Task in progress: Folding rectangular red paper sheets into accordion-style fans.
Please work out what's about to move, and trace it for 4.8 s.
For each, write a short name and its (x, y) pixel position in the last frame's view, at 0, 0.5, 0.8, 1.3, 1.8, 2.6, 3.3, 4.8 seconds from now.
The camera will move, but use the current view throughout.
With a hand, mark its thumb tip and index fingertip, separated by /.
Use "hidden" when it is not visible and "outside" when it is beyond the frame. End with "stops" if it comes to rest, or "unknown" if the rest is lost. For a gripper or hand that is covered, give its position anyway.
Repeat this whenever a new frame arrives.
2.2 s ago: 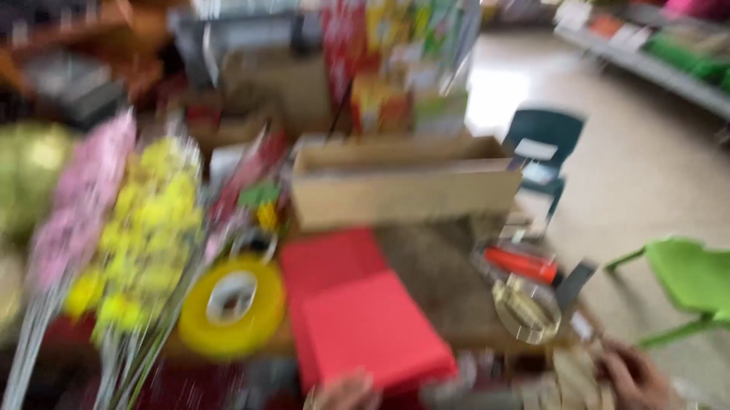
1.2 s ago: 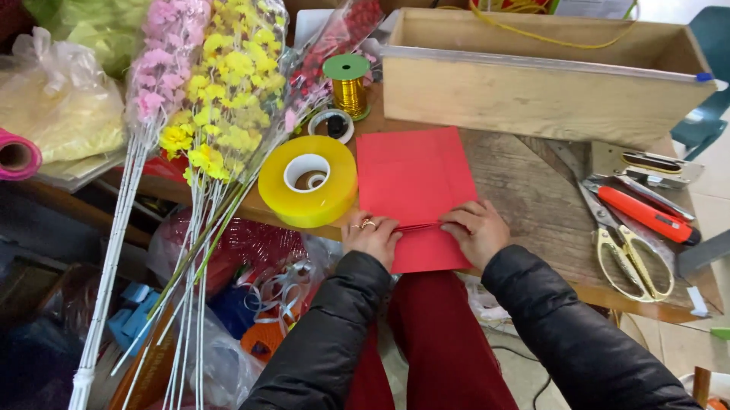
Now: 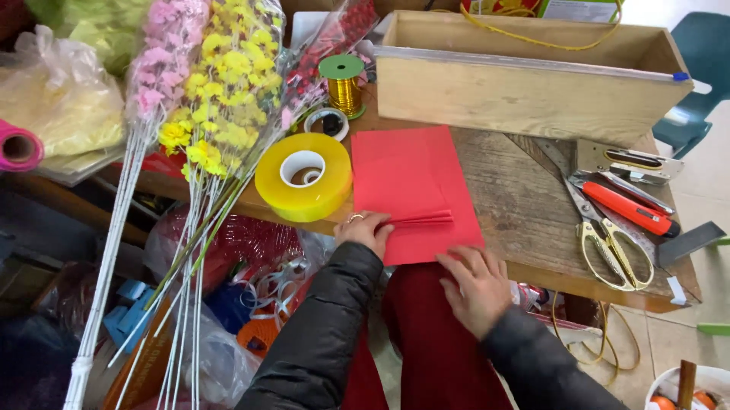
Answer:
pleated red paper sheet: (400, 189) (419, 235) (414, 225) (374, 198) (368, 196) (421, 220) stops
stack of flat red paper sheets: (416, 196) (433, 239) stops
left hand: (390, 227)/(389, 217) (405, 275)/(406, 264) (401, 262)/(400, 255) (366, 244)/(357, 240) (367, 242)/(357, 238) (409, 247)/(406, 251) (408, 245)/(408, 242) (395, 252)/(398, 243)
right hand: (444, 280)/(437, 257) (467, 320)/(460, 297) (470, 295)/(466, 275) (428, 294)/(425, 244) (426, 289)/(422, 243) (484, 268)/(486, 239) (449, 244)/(446, 240) (448, 244)/(443, 239)

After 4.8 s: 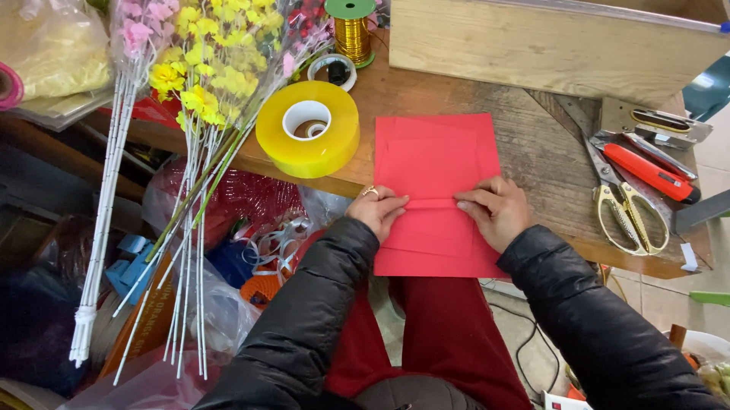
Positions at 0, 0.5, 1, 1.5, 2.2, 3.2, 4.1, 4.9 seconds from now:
left hand: (405, 209)/(408, 200) (414, 207)/(416, 204) (405, 197)/(414, 192) (400, 196)/(409, 193) (432, 209)/(444, 188) (433, 209)/(444, 188) (430, 220)/(440, 193) (472, 226)/(448, 192)
right hand: (461, 202)/(457, 196) (476, 203)/(470, 196) (475, 198)/(468, 190) (474, 197)/(463, 193) (484, 208)/(455, 193) (476, 222)/(459, 194) (477, 223)/(457, 193) (507, 224)/(486, 199)

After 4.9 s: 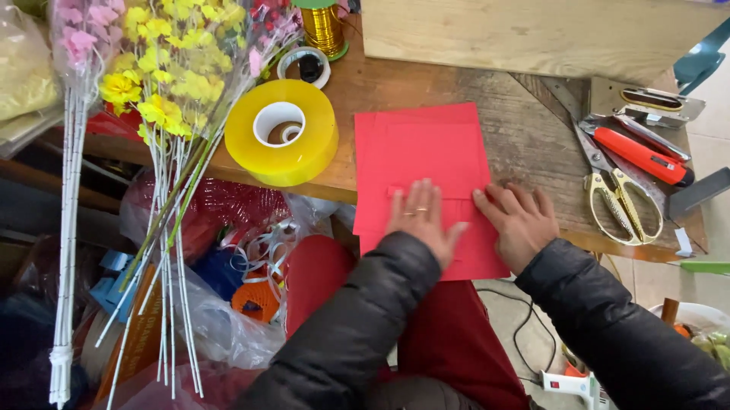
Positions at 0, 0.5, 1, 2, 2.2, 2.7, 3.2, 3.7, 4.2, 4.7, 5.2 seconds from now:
pleated red paper sheet: (431, 170) (428, 164) (452, 202) (430, 183) (431, 176) (430, 177) (427, 180) (422, 180) (419, 181) (429, 179) (428, 179)
left hand: (462, 224)/(435, 189) (414, 222)/(391, 194) (462, 264)/(444, 243) (418, 207)/(413, 205) (417, 199)/(417, 195) (416, 201)/(415, 195) (413, 206)/(411, 204) (380, 203)/(396, 169) (376, 207)/(396, 175) (394, 226)/(418, 197) (398, 228)/(417, 199)
right hand: (498, 218)/(475, 193) (510, 216)/(492, 181) (461, 217)/(471, 223) (455, 207)/(445, 202) (451, 196)/(445, 190) (457, 194)/(452, 190) (454, 202)/(452, 197) (458, 200)/(448, 196) (453, 208)/(425, 202) (482, 195)/(461, 189) (458, 216)/(436, 197)

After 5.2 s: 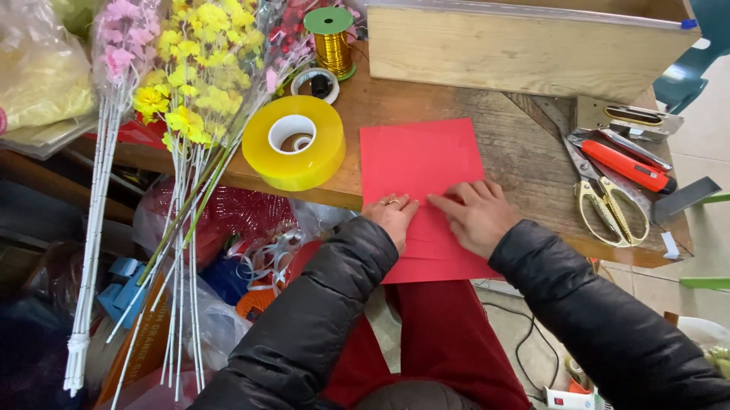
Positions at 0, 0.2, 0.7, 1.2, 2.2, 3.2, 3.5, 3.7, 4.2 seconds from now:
pleated red paper sheet: (429, 184) (428, 184) (428, 186) (434, 183) (442, 212) (429, 194) stops
left hand: (400, 232)/(418, 204) (401, 229)/(418, 205) (405, 230)/(418, 204) (445, 242)/(454, 202) (432, 252)/(427, 237) (417, 217)/(423, 208) (422, 204)/(422, 195) stops
right hand: (456, 217)/(436, 199) (443, 217)/(429, 198) (448, 220)/(445, 199) (473, 218)/(465, 197) (455, 232)/(453, 239) (455, 214)/(447, 203) (454, 199)/(451, 194) (458, 199)/(456, 194) (455, 204)/(454, 200)

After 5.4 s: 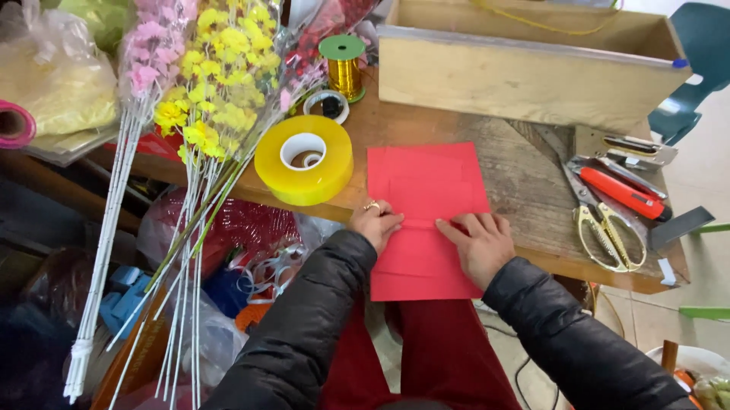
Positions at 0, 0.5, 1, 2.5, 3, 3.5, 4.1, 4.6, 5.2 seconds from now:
pleated red paper sheet: (424, 206) (424, 216) (423, 225) (421, 217) (429, 215) (438, 211) (423, 218) stops

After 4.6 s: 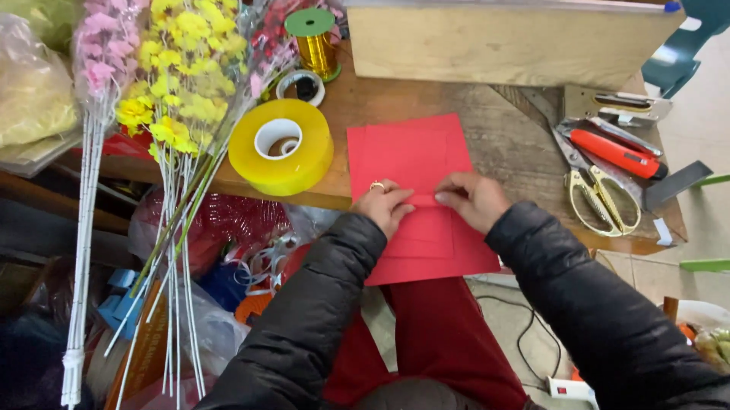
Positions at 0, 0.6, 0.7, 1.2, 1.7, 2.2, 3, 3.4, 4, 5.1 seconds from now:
pleated red paper sheet: (417, 187) (416, 191) (415, 191) (415, 188) (414, 191) (404, 188) (402, 192) (416, 189) (414, 194) (420, 190)
left hand: (412, 206)/(411, 193) (409, 214)/(405, 203) (407, 216)/(404, 204) (404, 207)/(401, 198) (410, 200)/(404, 194) (384, 207)/(394, 192) (375, 213)/(389, 198) (379, 218)/(388, 198) (381, 219)/(388, 198) (448, 240)/(449, 200)
right hand: (435, 196)/(434, 190) (440, 196)/(437, 193) (439, 198)/(436, 194) (436, 194)/(432, 190) (436, 198)/(432, 195) (430, 210)/(412, 201) (437, 219)/(410, 200) (465, 203)/(441, 178) (410, 232)/(415, 197) (464, 220)/(458, 196)

